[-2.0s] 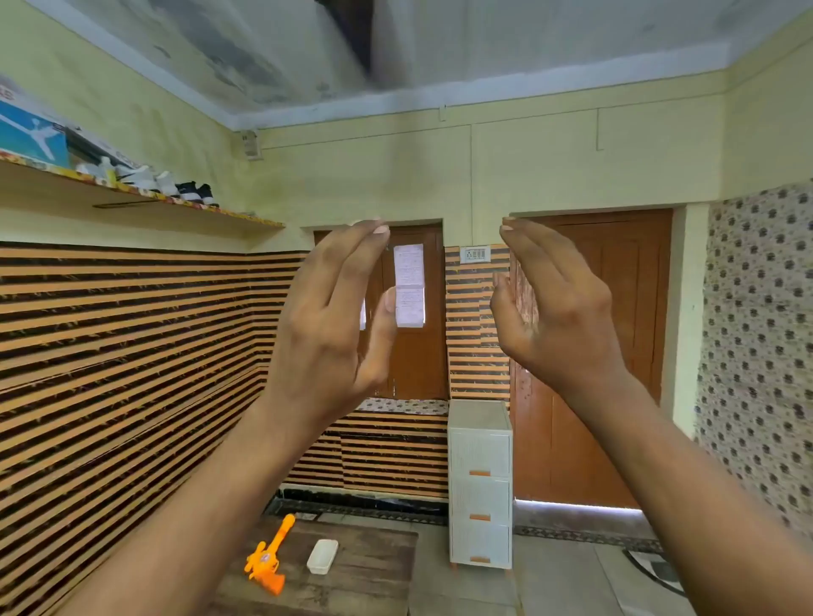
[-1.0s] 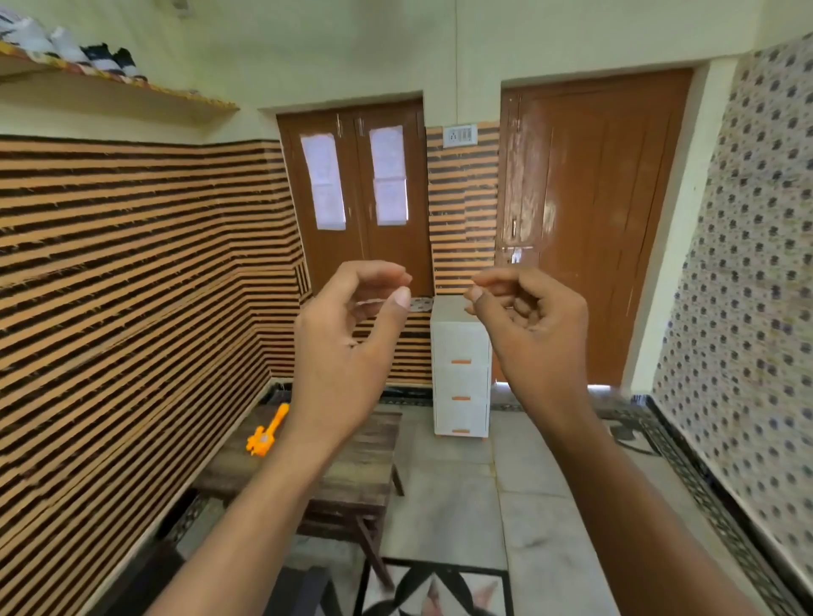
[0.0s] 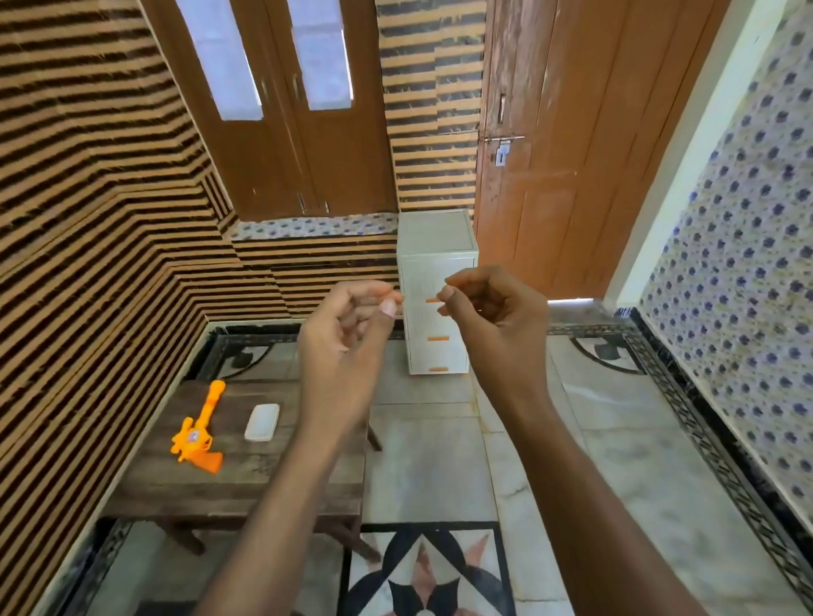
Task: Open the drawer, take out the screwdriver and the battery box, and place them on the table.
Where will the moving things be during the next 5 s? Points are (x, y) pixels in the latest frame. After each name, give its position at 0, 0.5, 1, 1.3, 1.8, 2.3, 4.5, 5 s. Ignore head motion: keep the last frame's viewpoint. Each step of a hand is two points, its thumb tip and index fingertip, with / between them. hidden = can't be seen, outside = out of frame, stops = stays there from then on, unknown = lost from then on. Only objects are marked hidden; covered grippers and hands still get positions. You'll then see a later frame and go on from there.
white ribbed drawer front with orange handle: (429, 279) (429, 279) (429, 279) (429, 279) (429, 279) (440, 287) (437, 264) (437, 264)
left hand: (388, 304)/(390, 291) (430, 206)/(428, 198) (421, 191)/(422, 189) (419, 217)/(419, 212) (420, 255)/(419, 248) (417, 254)/(418, 249) unknown
right hand: (448, 286)/(448, 285) (473, 193)/(471, 191) (453, 196)/(451, 194) (446, 239)/(443, 237) (429, 302)/(435, 297) (440, 309)/(437, 306) unknown

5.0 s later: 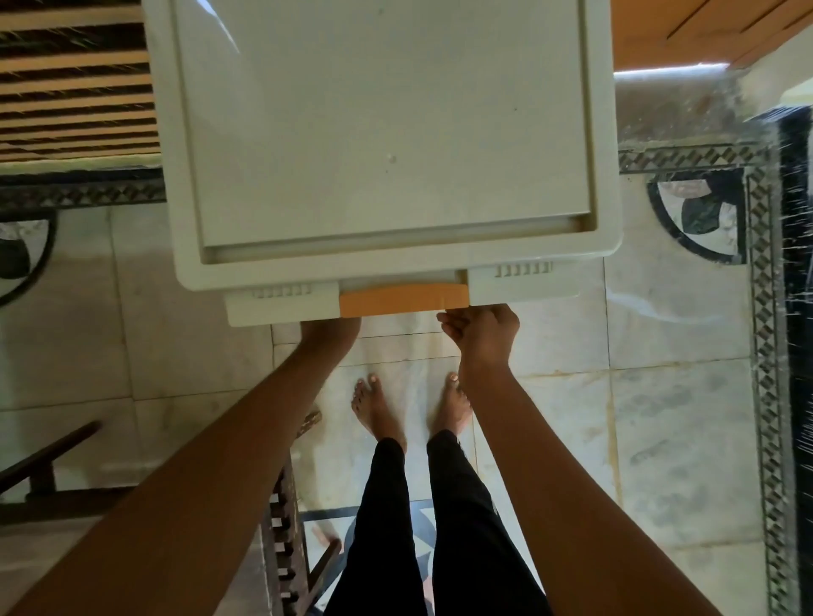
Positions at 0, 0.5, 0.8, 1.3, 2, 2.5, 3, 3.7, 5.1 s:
white ribbed drawer front with orange handle: (404, 297) (404, 297) (404, 297) (404, 297) (395, 293) (419, 370) (396, 278) (398, 280) (395, 288)
yellow screwdriver: hidden (411, 419) (396, 378) (328, 158) (332, 165) (332, 165) (332, 165) (332, 165) (303, 175)
blue battery box: hidden (515, 378) (548, 357) (487, 125) (487, 124) (487, 124) (487, 124) (487, 124) (478, 164)
right hand: (464, 316)/(461, 305) (526, 417)/(521, 431) (574, 415)/(566, 440) (501, 154)/(507, 201) (444, 378)/(423, 304) (426, 492)/(438, 462) (420, 312)/(443, 308) (434, 290)/(479, 286) (507, 178)/(544, 226)

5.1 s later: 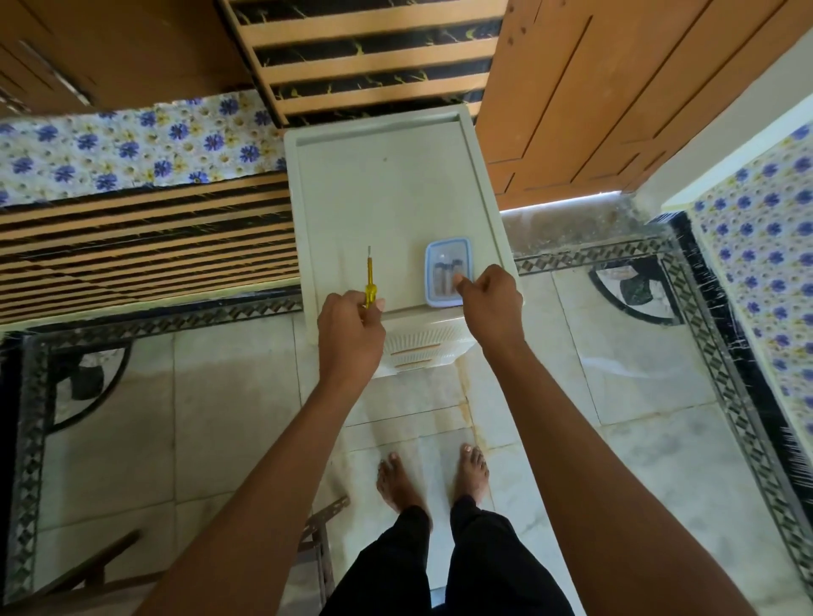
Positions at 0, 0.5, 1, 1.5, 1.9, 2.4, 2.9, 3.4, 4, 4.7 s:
yellow screwdriver: (370, 285) (377, 394) outside outside outside outside outside outside outside outside
blue battery box: (447, 272) (474, 385) outside outside outside outside outside outside outside outside
left hand: (376, 299)/(372, 302) (390, 410)/(393, 425) outside outside outside outside outside outside outside outside
right hand: (461, 276)/(478, 293) (499, 401)/(519, 420) outside outside outside outside outside outside outside outside

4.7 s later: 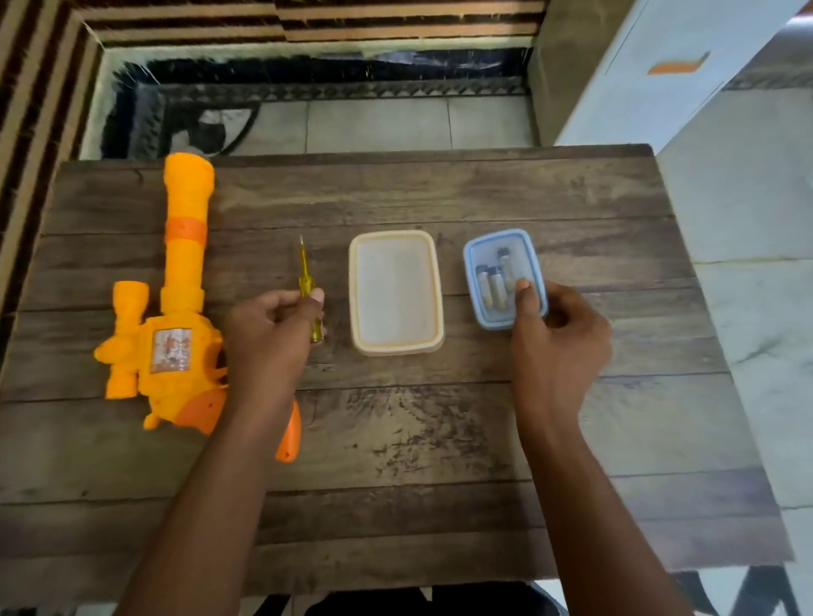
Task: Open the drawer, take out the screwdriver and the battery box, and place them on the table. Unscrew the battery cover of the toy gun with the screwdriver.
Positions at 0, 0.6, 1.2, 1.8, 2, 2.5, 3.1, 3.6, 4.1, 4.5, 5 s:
yellow screwdriver: (306, 286) (354, 428) (397, 472) (307, 375) (321, 355) (308, 360) (297, 363) (298, 363) (258, 389) (218, 391) (233, 403)
orange toy gun: (175, 340) (175, 340) (175, 340) (174, 329) (170, 324) (167, 310) (176, 299) (185, 297) stops
left hand: (316, 286)/(317, 293) (361, 456)/(344, 438) (208, 520)/(206, 507) (226, 364)/(105, 361) (211, 355)/(80, 362) (211, 353)/(187, 334) (222, 344)/(229, 316) (231, 341)/(236, 314) (232, 338)/(225, 321) (232, 338)/(223, 310) (231, 331)/(222, 314)
right hand: (536, 280)/(525, 282) (467, 443)/(460, 369) (381, 473)/(374, 465) (274, 378)/(282, 365) (295, 354)/(298, 346) (284, 360)/(305, 328) (271, 363)/(301, 320) (272, 365)/(297, 324) (241, 395)/(241, 335) (211, 382)/(196, 353) (226, 396)/(207, 378)

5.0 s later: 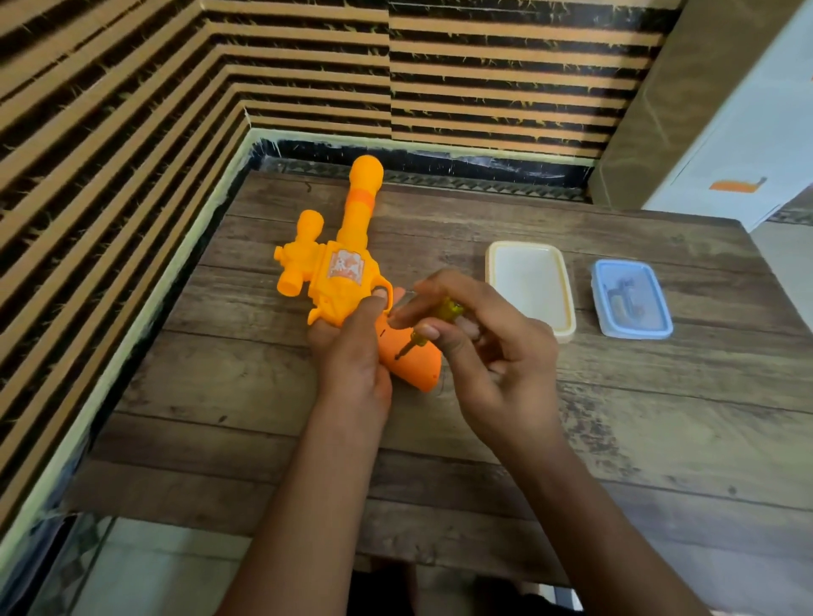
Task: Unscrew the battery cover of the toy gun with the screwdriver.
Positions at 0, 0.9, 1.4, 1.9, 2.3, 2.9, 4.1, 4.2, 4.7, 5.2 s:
yellow screwdriver: (434, 323) (439, 305) (443, 309) (457, 317) (455, 311) (454, 315) (452, 312) (452, 315) (459, 314) (459, 310)
orange toy gun: (347, 265) (364, 265) (369, 266) (369, 265) (371, 265) stops
left hand: (389, 298)/(377, 287) (409, 303)/(405, 291) (415, 309)/(407, 289) (414, 298)/(403, 290) (418, 307)/(405, 292) (414, 300)/(405, 291) (414, 297)/(406, 289) (417, 299)/(408, 285) stops
right hand: (431, 315)/(419, 296) (433, 323)/(443, 263) (441, 309)/(446, 276) (456, 311)/(456, 288) (459, 301)/(453, 278) (477, 294)/(466, 271) (476, 300)/(457, 263) (465, 293)/(457, 268) (470, 283)/(466, 260) (481, 294)/(472, 259)

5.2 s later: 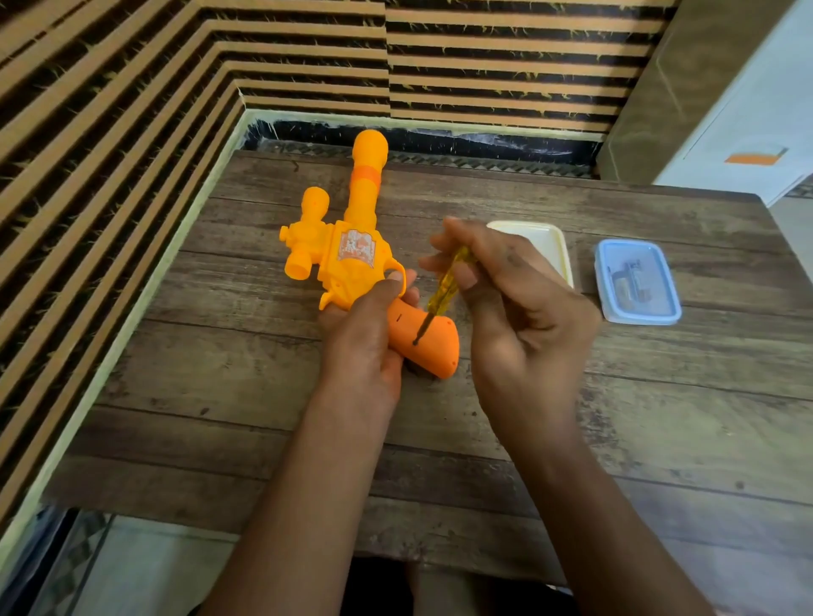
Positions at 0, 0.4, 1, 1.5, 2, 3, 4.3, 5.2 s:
right hand: (467, 274)/(455, 236) (457, 277)/(449, 241) (458, 276)/(449, 238) (456, 273)/(451, 240) (471, 273)/(466, 226) (447, 268)/(445, 237) (471, 276)/(455, 235) (455, 274)/(450, 239)

